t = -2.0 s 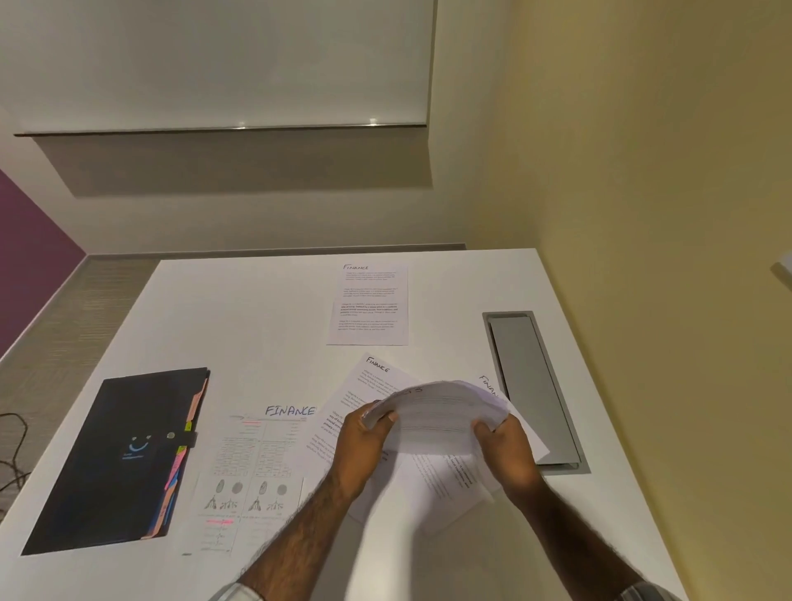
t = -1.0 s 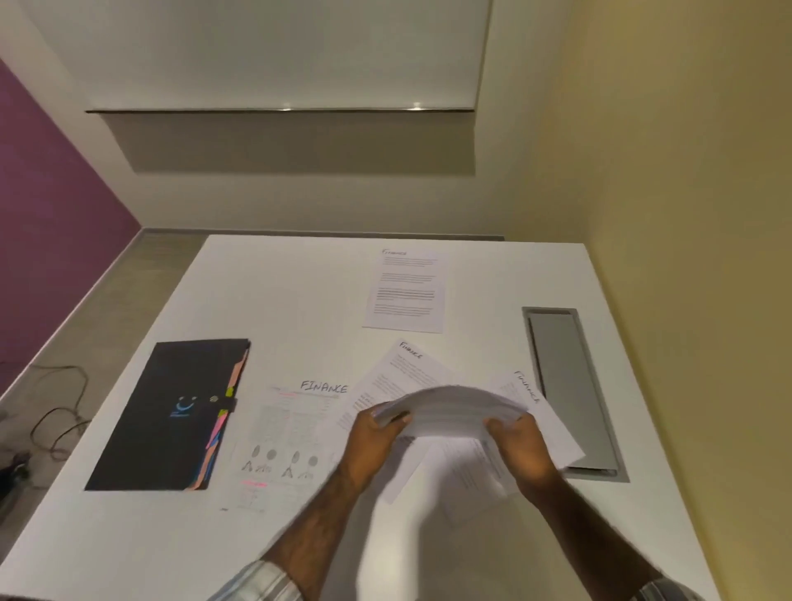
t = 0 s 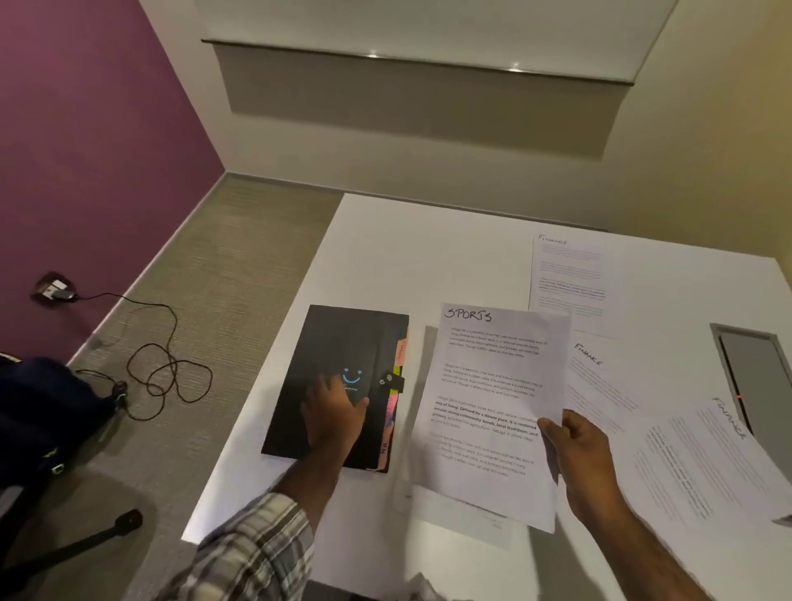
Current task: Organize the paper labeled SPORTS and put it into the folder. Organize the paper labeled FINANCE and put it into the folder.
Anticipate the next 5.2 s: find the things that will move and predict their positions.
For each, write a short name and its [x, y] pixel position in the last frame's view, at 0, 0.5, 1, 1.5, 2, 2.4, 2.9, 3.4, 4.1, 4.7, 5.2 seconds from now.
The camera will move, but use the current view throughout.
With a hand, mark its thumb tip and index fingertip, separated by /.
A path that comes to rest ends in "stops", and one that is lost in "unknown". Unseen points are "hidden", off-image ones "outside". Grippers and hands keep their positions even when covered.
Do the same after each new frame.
stack of papers labeled SPORTS: [490, 411] [478, 418] [474, 404] [407, 379] [381, 377] [388, 373] [372, 376] [368, 380] hidden hidden hidden
left hand: [367, 400]/[339, 381] [398, 404]/[345, 365] [371, 390]/[360, 396] [361, 384]/[356, 398] [367, 391]/[352, 380] [366, 388]/[353, 386] [370, 398]/[354, 379] [369, 406]/[361, 387] [404, 412]/[384, 380] [523, 479]/[507, 453] [657, 554]/[654, 498]
right hand: [542, 424]/[538, 428] [527, 441]/[520, 440] [518, 424]/[514, 428] [453, 389]/[445, 391] [400, 363]/[395, 369] [426, 374]/[418, 371] [379, 364]/[373, 376] [364, 379]/[363, 385] [462, 449]/[456, 464] [644, 537]/[648, 558] [718, 540]/[764, 531]

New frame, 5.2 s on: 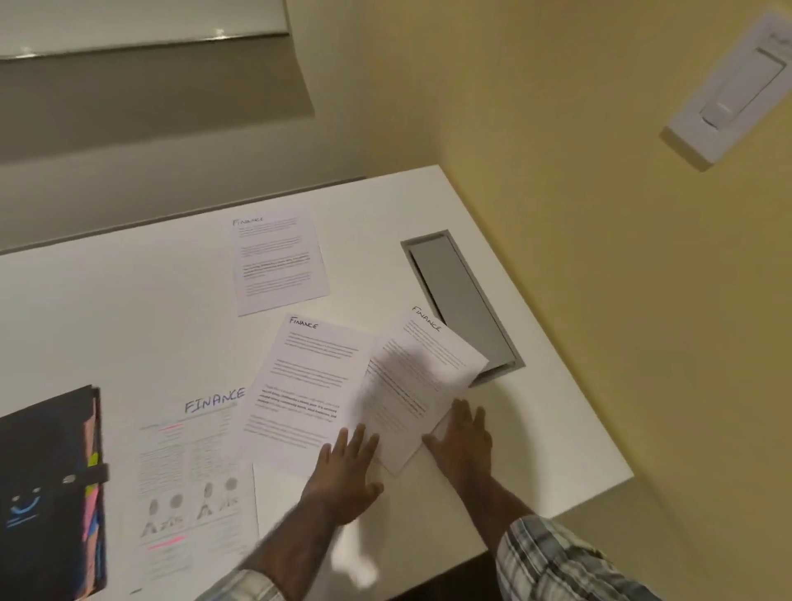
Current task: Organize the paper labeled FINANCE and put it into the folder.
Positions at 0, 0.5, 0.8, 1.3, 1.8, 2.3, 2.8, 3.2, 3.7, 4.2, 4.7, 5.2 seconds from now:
text sheet labeled FINANCE: [304, 392] [315, 396] [319, 397] [339, 399] [416, 381] [458, 401] [414, 373] [349, 346] [345, 361] [364, 399] [375, 408] [374, 388]
text sheet labeled FINANCE: [415, 387] [411, 381] [412, 384] [414, 387] [403, 373] [392, 360] [354, 343] [270, 310] hidden hidden hidden hidden
FINANCE sheet with diagrams: [193, 489] [193, 489] [193, 489] [193, 489] [193, 489] [193, 489] [193, 489] [193, 489] [193, 489] [193, 489] [238, 472] [215, 426]
left hand: [380, 481]/[374, 429] [317, 418]/[274, 394] [318, 410]/[269, 381] [286, 389]/[295, 393] [353, 353]/[362, 364] [379, 384]/[362, 366] [348, 370]/[362, 362] [306, 363]/[308, 347] [302, 391]/[301, 373] [205, 495]/[144, 502] [203, 476]/[150, 485] [156, 449]/[166, 437]
right hand: [425, 434]/[458, 403] [424, 436]/[434, 388] [432, 432]/[430, 390] [428, 422]/[429, 395] [450, 396]/[447, 388] [496, 412]/[492, 406] [449, 376]/[448, 369] [388, 343]/[383, 326] [381, 369]/[369, 351] [390, 370]/[384, 362] [399, 381]/[394, 369] [405, 364]/[401, 356]

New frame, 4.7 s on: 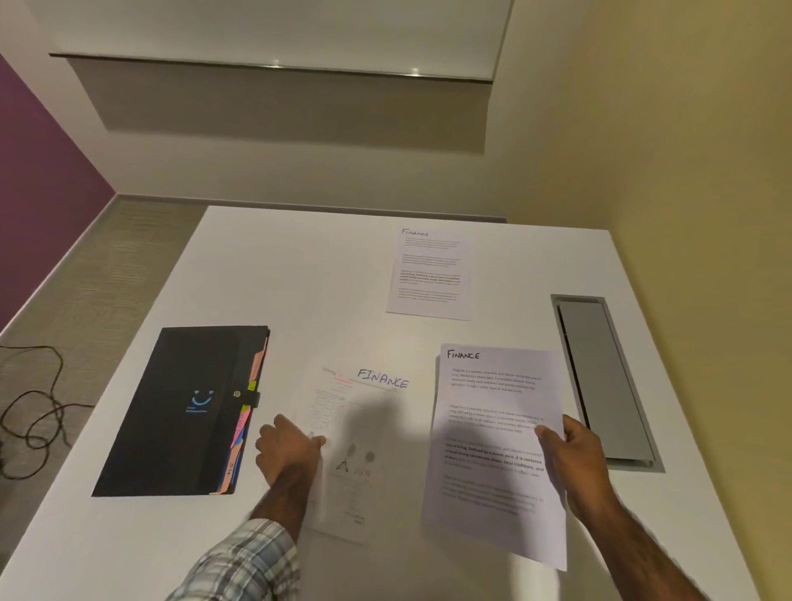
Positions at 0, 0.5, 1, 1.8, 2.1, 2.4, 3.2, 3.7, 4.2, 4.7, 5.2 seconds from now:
text sheet labeled FINANCE: [497, 446] [503, 427] [514, 401] hidden hidden hidden hidden hidden hidden hidden hidden
FINANCE sheet with diagrams: [351, 449] [359, 400] [429, 392] [336, 360] [308, 354] [296, 352] [279, 362] [290, 367] [285, 430] [412, 482] hidden
text sheet labeled FINANCE: [431, 271] [431, 271] [431, 271] [431, 271] [430, 274] [443, 328] [451, 339] [365, 318] [353, 335] [416, 340] [435, 353]
left hand: [327, 439]/[287, 427] [315, 400]/[323, 393] [373, 378]/[378, 371] [304, 362]/[305, 344] [275, 360]/[280, 351] [265, 358]/[273, 349] [248, 361]/[255, 356] [264, 365]/[273, 353] [266, 322]/[307, 327] [356, 370]/[367, 346] [394, 371]/[399, 355]
right hand: [538, 431]/[534, 417] [550, 417]/[546, 407] [507, 378]/[494, 366] [413, 318]/[429, 311] [381, 318]/[409, 293] [387, 379]/[410, 360] [416, 374]/[415, 366] [353, 355]/[353, 346] [326, 412]/[312, 385] [471, 347]/[477, 336] [479, 378]/[481, 366]

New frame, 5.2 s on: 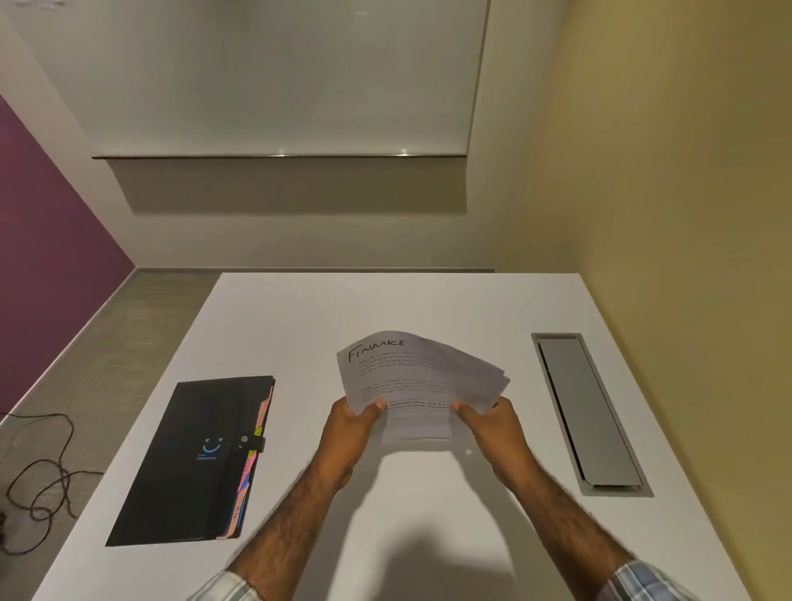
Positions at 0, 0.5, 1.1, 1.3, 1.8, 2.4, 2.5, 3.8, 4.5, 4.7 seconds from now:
black folder with smiley face: [198, 456] [198, 456] [198, 456] [198, 456] [198, 456] [198, 456] [198, 456] [192, 446] [176, 441] [177, 440]
text sheet labeled FINANCE: [421, 387] [429, 426] [430, 419] [422, 425] [322, 430] [306, 456] [304, 458] [304, 411] [228, 421] [221, 420]
left hand: [381, 399]/[385, 385] [392, 422]/[396, 411] [397, 424]/[400, 411] [385, 424]/[391, 416] [247, 391]/[274, 401] [255, 438]/[235, 397] [260, 439]/[238, 394] [239, 406]/[232, 403] [214, 394]/[210, 389] [209, 392]/[208, 388]
right hand: [456, 402]/[457, 391] [468, 430]/[462, 415] [468, 429]/[461, 409] [460, 438]/[452, 416] [374, 431]/[365, 428] [352, 470]/[350, 470] [354, 471]/[350, 471] [350, 434]/[341, 430] [277, 424]/[268, 424] [271, 422]/[261, 424]

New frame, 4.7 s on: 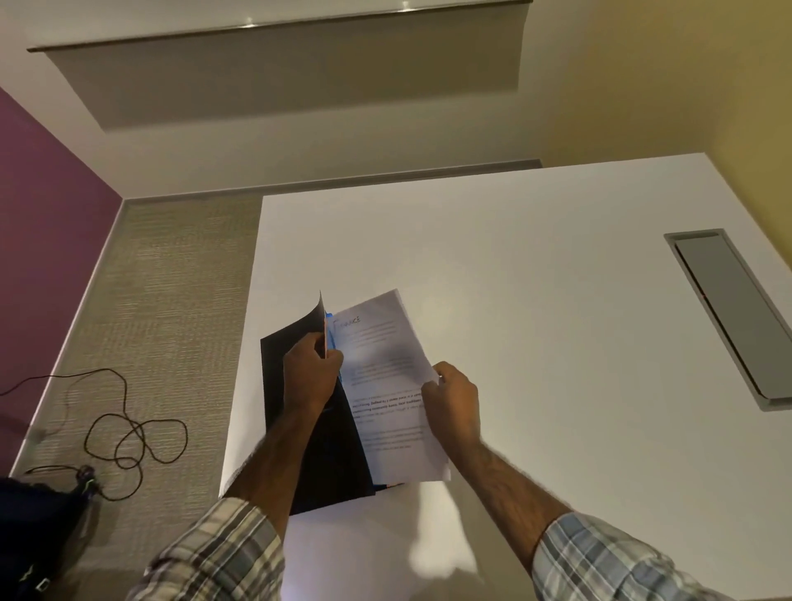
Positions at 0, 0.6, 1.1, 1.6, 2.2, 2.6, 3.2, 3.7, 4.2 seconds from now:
black folder with smiley face: [317, 411] [329, 410] [337, 408] [342, 406] [341, 408] [341, 408] [341, 408] [341, 408] [347, 410]
text sheet labeled FINANCE: [387, 390] [366, 393] [371, 386] hidden hidden hidden hidden hidden hidden
left hand: [336, 351]/[331, 347] [349, 347]/[343, 347] [362, 348]/[355, 349] [395, 355]/[379, 351] [357, 423]/[329, 390] [360, 427]/[329, 393] [361, 426]/[330, 393] [349, 422]/[321, 394] [308, 403]/[279, 398]
right hand: [434, 382]/[422, 385] [379, 391]/[371, 396] [376, 390]/[374, 400] [420, 409]/[423, 394] [392, 426]/[389, 388] [381, 428]/[383, 390] [372, 435]/[382, 391] [379, 432]/[382, 391] [403, 389]/[401, 406]

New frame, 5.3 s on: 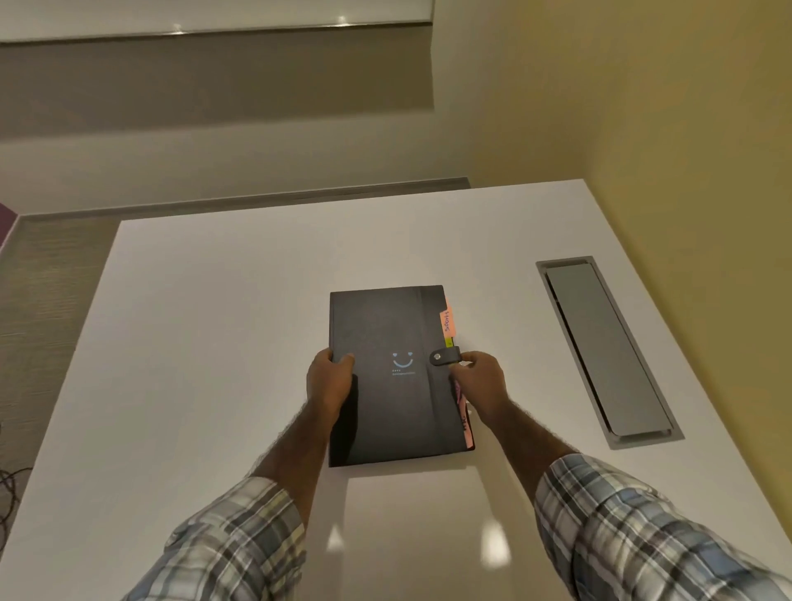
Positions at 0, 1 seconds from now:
left hand: [348, 355]/[343, 358] [368, 418]/[338, 382]
right hand: [454, 366]/[452, 362] [422, 426]/[443, 387]

